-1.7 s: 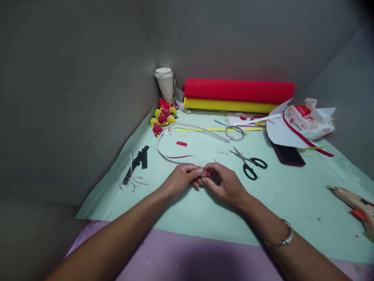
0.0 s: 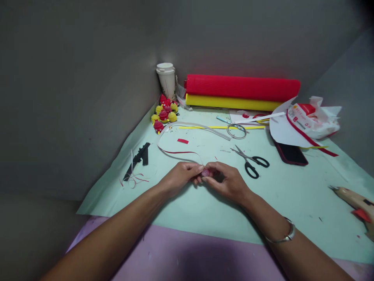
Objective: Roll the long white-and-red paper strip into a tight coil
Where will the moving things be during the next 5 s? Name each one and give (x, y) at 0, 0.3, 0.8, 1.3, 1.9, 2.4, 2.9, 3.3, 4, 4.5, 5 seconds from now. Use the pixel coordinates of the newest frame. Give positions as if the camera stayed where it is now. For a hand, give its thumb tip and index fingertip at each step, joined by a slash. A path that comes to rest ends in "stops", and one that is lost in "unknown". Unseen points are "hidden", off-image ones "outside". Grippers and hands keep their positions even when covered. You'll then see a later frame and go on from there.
left hand: (206, 167)/(207, 178) (206, 168)/(206, 178) (208, 170)/(206, 181) (209, 174)/(208, 182) (209, 171)/(208, 181) (208, 171)/(207, 181) (207, 169)/(206, 179) (208, 172)/(206, 180) (206, 168)/(206, 178) (207, 171)/(206, 181) (205, 167)/(206, 175)

